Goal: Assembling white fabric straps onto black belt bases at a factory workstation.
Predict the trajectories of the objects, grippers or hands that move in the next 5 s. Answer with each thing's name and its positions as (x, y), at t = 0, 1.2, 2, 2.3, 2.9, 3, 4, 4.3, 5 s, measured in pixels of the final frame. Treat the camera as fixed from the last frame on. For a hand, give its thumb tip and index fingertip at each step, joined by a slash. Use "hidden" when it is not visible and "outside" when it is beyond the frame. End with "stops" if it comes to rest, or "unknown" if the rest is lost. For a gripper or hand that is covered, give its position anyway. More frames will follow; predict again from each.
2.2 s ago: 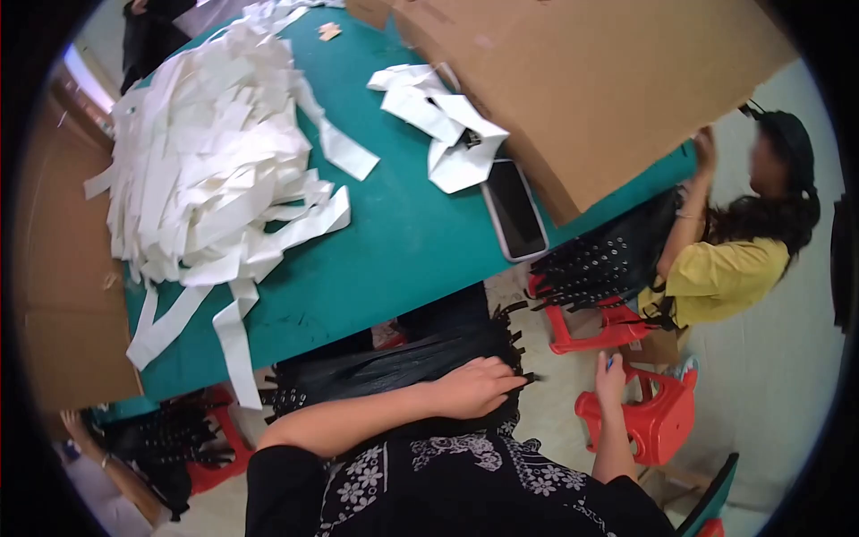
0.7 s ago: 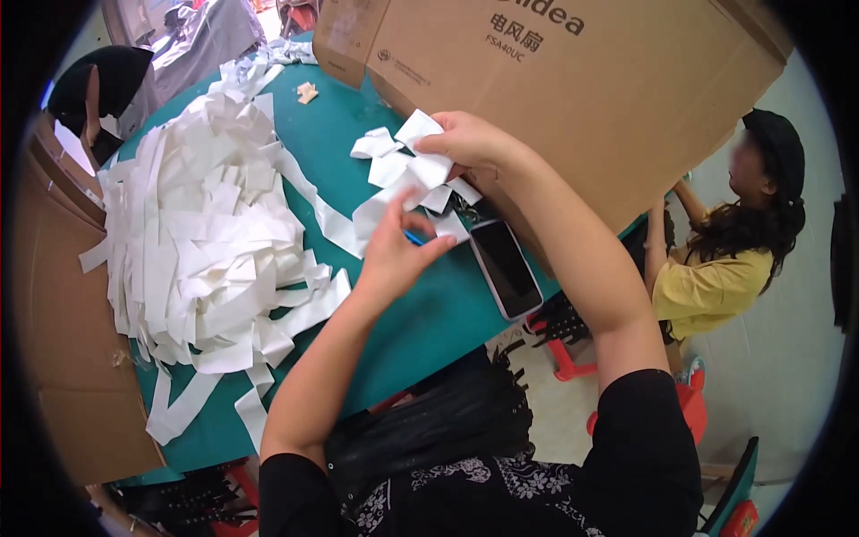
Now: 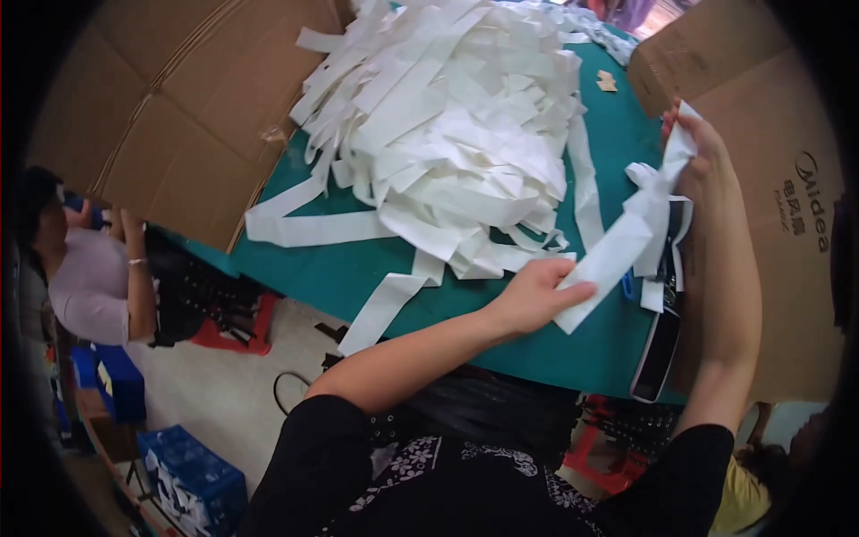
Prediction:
white fabric sleeve: (628, 235) (632, 324) (639, 311) (650, 321) (641, 326) (640, 322) (660, 328) (663, 314) (670, 315)
left hand: (591, 291)/(591, 285) (572, 364)/(564, 368) (550, 419)/(552, 405) (540, 414)/(541, 401) (554, 389)/(545, 386) (547, 409)/(535, 408) (514, 398)/(515, 412) (503, 408)/(518, 394) (511, 404)/(493, 426)
right hand: (676, 113)/(668, 102) (573, 375)/(567, 377) (638, 391)/(630, 392) (650, 413)/(638, 415) (618, 421)/(605, 414) (601, 415)/(590, 403) (619, 392)/(614, 380) (614, 339)/(602, 335) (608, 347)/(609, 329)

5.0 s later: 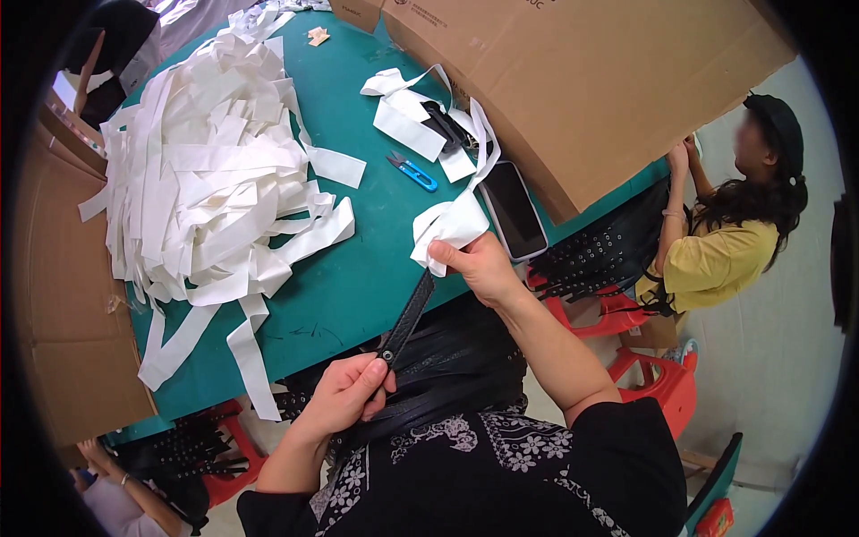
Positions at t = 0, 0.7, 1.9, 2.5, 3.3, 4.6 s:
white fabric sleeve: (483, 169) (445, 198) (369, 258) (362, 317) (365, 161) (350, 177)
black belt with eyelets: (400, 333) (381, 343) (327, 426) hidden hidden hidden
left hand: (380, 363)/(388, 390) (376, 355)/(384, 383) (318, 445)/(330, 449) (304, 441)/(321, 443) (316, 353)/(335, 357) (324, 335)/(343, 341)
right hand: (432, 247)/(429, 230) (401, 312)/(392, 297) (331, 394)/(325, 390) (374, 276)/(342, 273) outside (352, 45)/(372, 52)

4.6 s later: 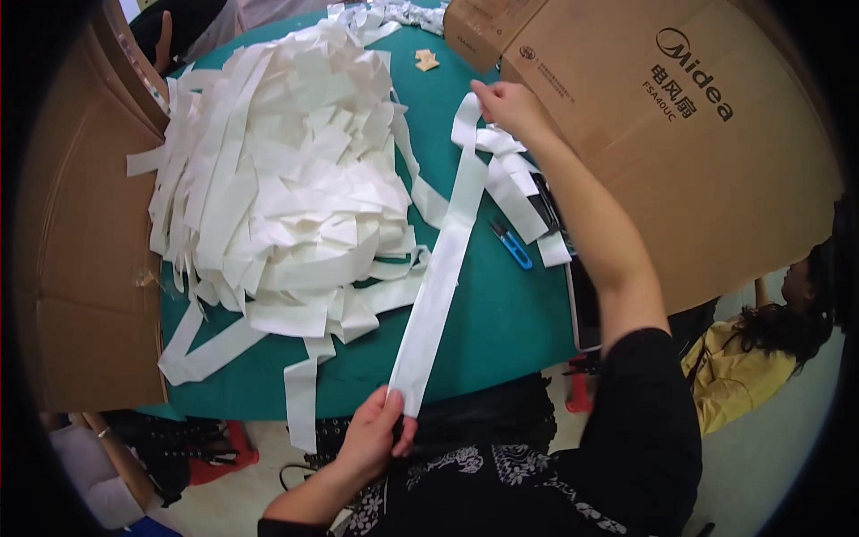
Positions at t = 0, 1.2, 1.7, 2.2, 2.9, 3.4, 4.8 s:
white fabric sleeve: (454, 242) (472, 258) (468, 259) (470, 260) (431, 287) (415, 286) (427, 268)
black belt with eyelets: hidden (409, 404) (403, 400) (377, 416) (365, 439) (356, 444) (363, 435)
left hand: (394, 393)/(411, 401) (405, 415)/(419, 417) (399, 418)/(409, 413) (377, 429)/(388, 438) (356, 453)/(369, 458) (351, 447)/(367, 453) (359, 446)/(366, 438)
right hand: (472, 92)/(486, 104) (420, 361)/(415, 367) (412, 372)/(415, 376) (380, 399)/(381, 402) (367, 423)/(359, 414) (351, 426)/(348, 416) (360, 425)/(354, 410)

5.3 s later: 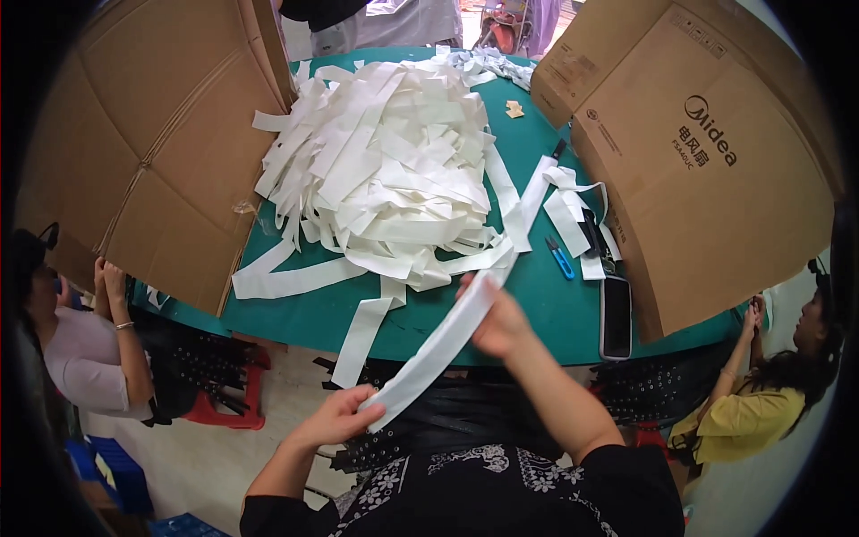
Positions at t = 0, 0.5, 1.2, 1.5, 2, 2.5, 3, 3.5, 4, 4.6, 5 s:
white fabric sleeve: (486, 282) (379, 207) (260, 163) (279, 178) (282, 186) stops
black belt with eyelets: (558, 148) (401, 186) (229, 255) (239, 296) (246, 329) (244, 316) stops
pile of white fabric sleeves: (383, 168) (383, 168) (404, 160) (491, 152) (498, 185) stops
white fabric sleeve: (362, 333) (362, 333) (362, 333) (362, 333) (362, 333) (470, 321) (557, 320) (564, 316) (517, 319) (471, 320) (444, 339)
black belt with eyelets: hidden hidden hidden hidden hidden hidden hidden hidden hidden (445, 420) (470, 364)
left hand: (383, 408)/(381, 411) (250, 354)/(255, 356) (226, 215)/(233, 216) (239, 252)/(244, 258) (250, 279)/(235, 274) (464, 336)/(453, 336) (518, 394)/(513, 391) (538, 400)/(538, 390) (530, 407)/(541, 396) (392, 431)/(397, 429) (457, 357)/(466, 364)
right hand: (483, 284)/(464, 287) (485, 48)/(476, 50) (311, 173)/(315, 156) (407, 142)/(413, 127) (415, 138)/(411, 126) (487, 359)/(490, 369) (556, 336)/(556, 344) (582, 331)/(574, 340) (546, 338)/(549, 343) (481, 360)/(456, 359) (430, 400)/(414, 395)

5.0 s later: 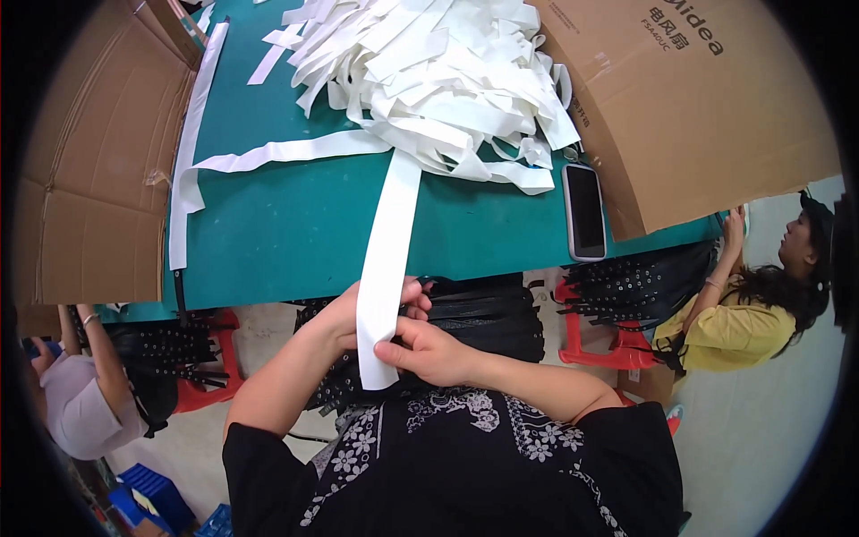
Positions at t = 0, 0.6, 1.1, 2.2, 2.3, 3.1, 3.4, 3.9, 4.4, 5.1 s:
white fabric sleeve: (387, 262) (497, 155) (450, 215) (440, 197) (439, 198) (402, 215) (346, 234) (358, 247) (345, 261) (347, 260)
black belt with eyelets: (424, 286) (520, 386) (421, 227) (417, 293) (415, 293) (360, 317) (307, 372) (301, 391) (291, 423) (291, 422)
left hand: (406, 281)/(420, 287) (478, 361)/(502, 339) (439, 259)/(438, 262) (393, 308)/(408, 338) (392, 306)/(406, 336) (364, 338)/(371, 339) (311, 378)/(325, 382) (303, 411)/(314, 415) (293, 432)/(305, 433) (287, 428)/(292, 410)
right hand: (382, 342)/(365, 337) (576, 168)/(555, 163) (470, 242)/(463, 239) (451, 209)/(439, 218) (449, 211)/(438, 218) (378, 266)/(374, 266) (310, 340)/(308, 339) (308, 360)/(307, 357) (291, 400)/(294, 395) (290, 402)/(293, 395)

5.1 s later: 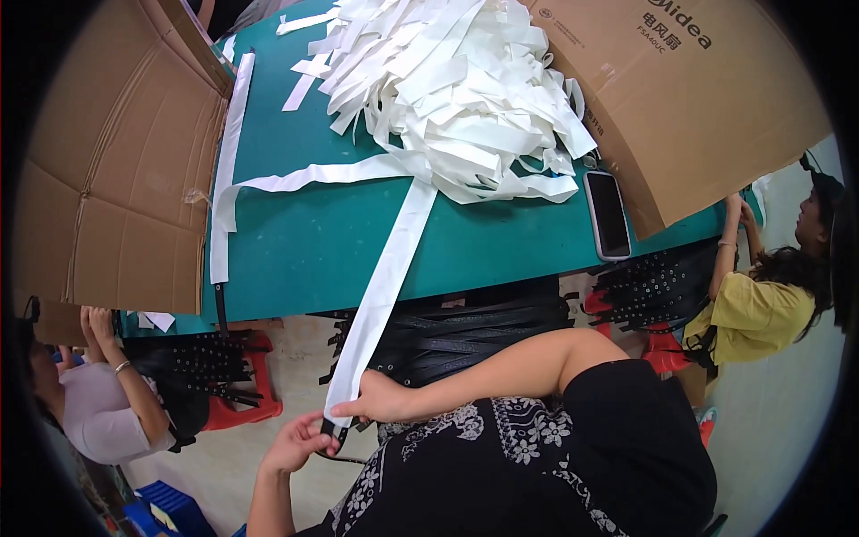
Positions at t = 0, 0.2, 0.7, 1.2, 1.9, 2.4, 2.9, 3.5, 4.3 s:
white fabric sleeve: (388, 275) (383, 277) (286, 303) (457, 54) (501, 81) (490, 102) (497, 101) (490, 115) (435, 151)
black belt with eyelets: (333, 432) (331, 432) (257, 484) (351, 323) (442, 256) (405, 313) (412, 290) (391, 322) (329, 357)
left hand: (328, 439)/(333, 422) (316, 421)/(324, 418) (186, 492)/(190, 480) (352, 283)/(366, 313) (450, 218)/(465, 242) (410, 287)/(429, 303) (415, 308)/(431, 325) (394, 317)/(407, 327) (335, 301)/(345, 325)
right hand: (333, 412)/(336, 405) (325, 419)/(320, 392) (364, 163)/(363, 162) outside (454, 184)/(447, 196) (407, 242)/(408, 259) (413, 234)/(414, 250) (400, 255)/(399, 256) (455, 100)/(437, 112)

